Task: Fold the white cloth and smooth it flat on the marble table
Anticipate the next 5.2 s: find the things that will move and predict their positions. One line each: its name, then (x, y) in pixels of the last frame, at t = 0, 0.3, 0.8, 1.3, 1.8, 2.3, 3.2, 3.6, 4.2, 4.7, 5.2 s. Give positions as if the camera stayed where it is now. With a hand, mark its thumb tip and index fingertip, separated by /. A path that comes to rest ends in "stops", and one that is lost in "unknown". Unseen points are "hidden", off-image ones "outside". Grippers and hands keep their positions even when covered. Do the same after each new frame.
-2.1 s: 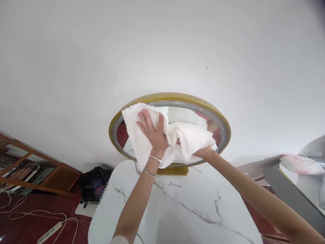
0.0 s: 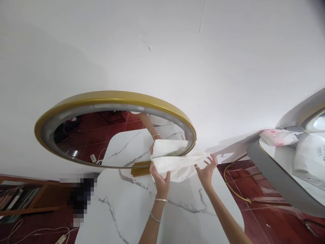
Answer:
white cloth with scalloped edges: (180, 166) (181, 169) (201, 233) (192, 209) (193, 197) (193, 183) (205, 217) (202, 205) (203, 201) (186, 204) (140, 216)
left hand: (167, 171)/(155, 163) (163, 170)/(163, 167) (159, 232)/(159, 227) (167, 184)/(167, 177) (179, 176)/(175, 165) (180, 163)/(175, 155) (198, 203)/(199, 189) (206, 223)/(202, 203) (209, 221)/(199, 197) (176, 191)/(170, 177) (130, 203)/(127, 190)
right hand: (196, 162)/(210, 153) (207, 172)/(197, 164) (258, 236)/(238, 215) (212, 180)/(212, 172) (192, 176)/(191, 166) (184, 161)/(183, 155) (211, 209)/(207, 194) (205, 190)/(201, 178) (206, 200)/(204, 186) (184, 183)/(184, 171) (139, 194)/(139, 181)

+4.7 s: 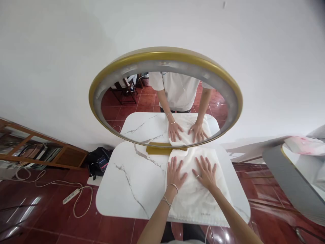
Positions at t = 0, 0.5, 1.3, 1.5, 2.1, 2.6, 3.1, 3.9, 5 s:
white cloth with scalloped edges: (196, 186) (151, 186) (171, 186) (158, 185) (137, 185) (132, 169) (133, 194) (142, 191) (134, 125)
left hand: (187, 173)/(183, 160) (143, 175)/(141, 163) (174, 208)/(175, 189) (160, 206)/(160, 188) (135, 163)/(135, 153) (128, 152)/(126, 144) (119, 182)/(114, 174) (132, 174)/(129, 165) (99, 119)/(83, 107)
right hand: (195, 169)/(197, 158) (151, 169)/(152, 158) (169, 167)/(169, 156) (153, 167)/(153, 156) (142, 166)/(143, 155) (134, 151)/(137, 144) (122, 207)/(121, 189) (134, 193)/(133, 180) (161, 128)/(175, 113)

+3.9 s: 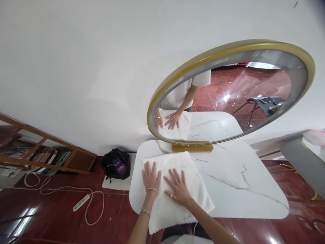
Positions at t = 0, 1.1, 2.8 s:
white cloth with scalloped edges: (174, 188) (212, 112) (191, 147)
left hand: (159, 172)/(155, 163) (171, 108)/(156, 97) (165, 150)/(169, 153)
right hand: (166, 191)/(164, 177) (236, 115)/(257, 98) unknown

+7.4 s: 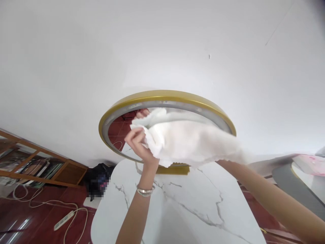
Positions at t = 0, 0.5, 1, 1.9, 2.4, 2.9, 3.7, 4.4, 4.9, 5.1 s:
white cloth with scalloped edges: (187, 144) (184, 173) (182, 194) (181, 227) (182, 231) (186, 231) (184, 242) (202, 241) outside outside
left hand: (149, 135)/(150, 136) (152, 166)/(151, 165) (157, 189)/(159, 183) (171, 231)/(174, 203) (191, 216)/(194, 207) (182, 207)/(181, 204) (190, 217)/(187, 212) outside/(169, 240) outside (184, 215)/(176, 201)

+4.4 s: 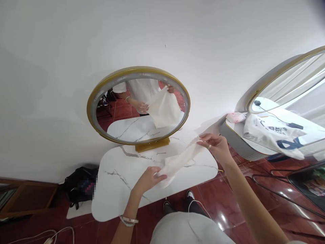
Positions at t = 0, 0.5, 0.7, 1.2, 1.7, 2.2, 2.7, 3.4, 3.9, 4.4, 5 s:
white cloth with scalloped edges: (180, 161) (214, 166) (204, 169) (189, 164) (188, 159) (187, 151) (194, 156) (188, 153) (194, 162) (195, 166) (190, 166)
left hand: (167, 175)/(162, 178) (166, 171)/(161, 169) (168, 154)/(162, 151) (176, 152)/(175, 146) (174, 145)/(168, 139) (175, 136)/(172, 135) (187, 145)/(185, 137) (178, 140)/(177, 136) (197, 172)/(192, 161) (172, 150)/(172, 148) (177, 152)/(172, 144)
right hand: (199, 142)/(203, 142) (246, 152)/(251, 150) (226, 141)/(228, 138) (191, 152)/(191, 147) (178, 147)/(174, 142) (178, 137)/(176, 133) (192, 147)/(191, 139) (189, 148)/(187, 141) (195, 157)/(193, 149) (195, 155)/(193, 148) (187, 155)/(185, 146)

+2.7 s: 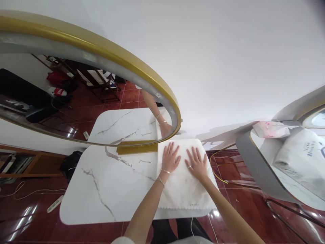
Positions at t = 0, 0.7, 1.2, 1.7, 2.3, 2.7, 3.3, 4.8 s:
white cloth with scalloped edges: (185, 174) (179, 167) (182, 184) (182, 189) (176, 187) (147, 185) (113, 187) (107, 177)
left hand: (180, 157)/(180, 146) (170, 148)/(171, 141) (183, 198)/(179, 183) (158, 161)/(160, 157) (166, 163)/(162, 152) (140, 164)/(134, 154) (108, 167)/(104, 158) (108, 156)/(105, 150)
right hand: (187, 161)/(187, 150) (183, 161)/(183, 151) (186, 176)/(186, 165) (186, 174)/(187, 163) (176, 170)/(177, 159) (149, 169)/(149, 158) (117, 172)/(118, 160) (111, 160)/(115, 150)

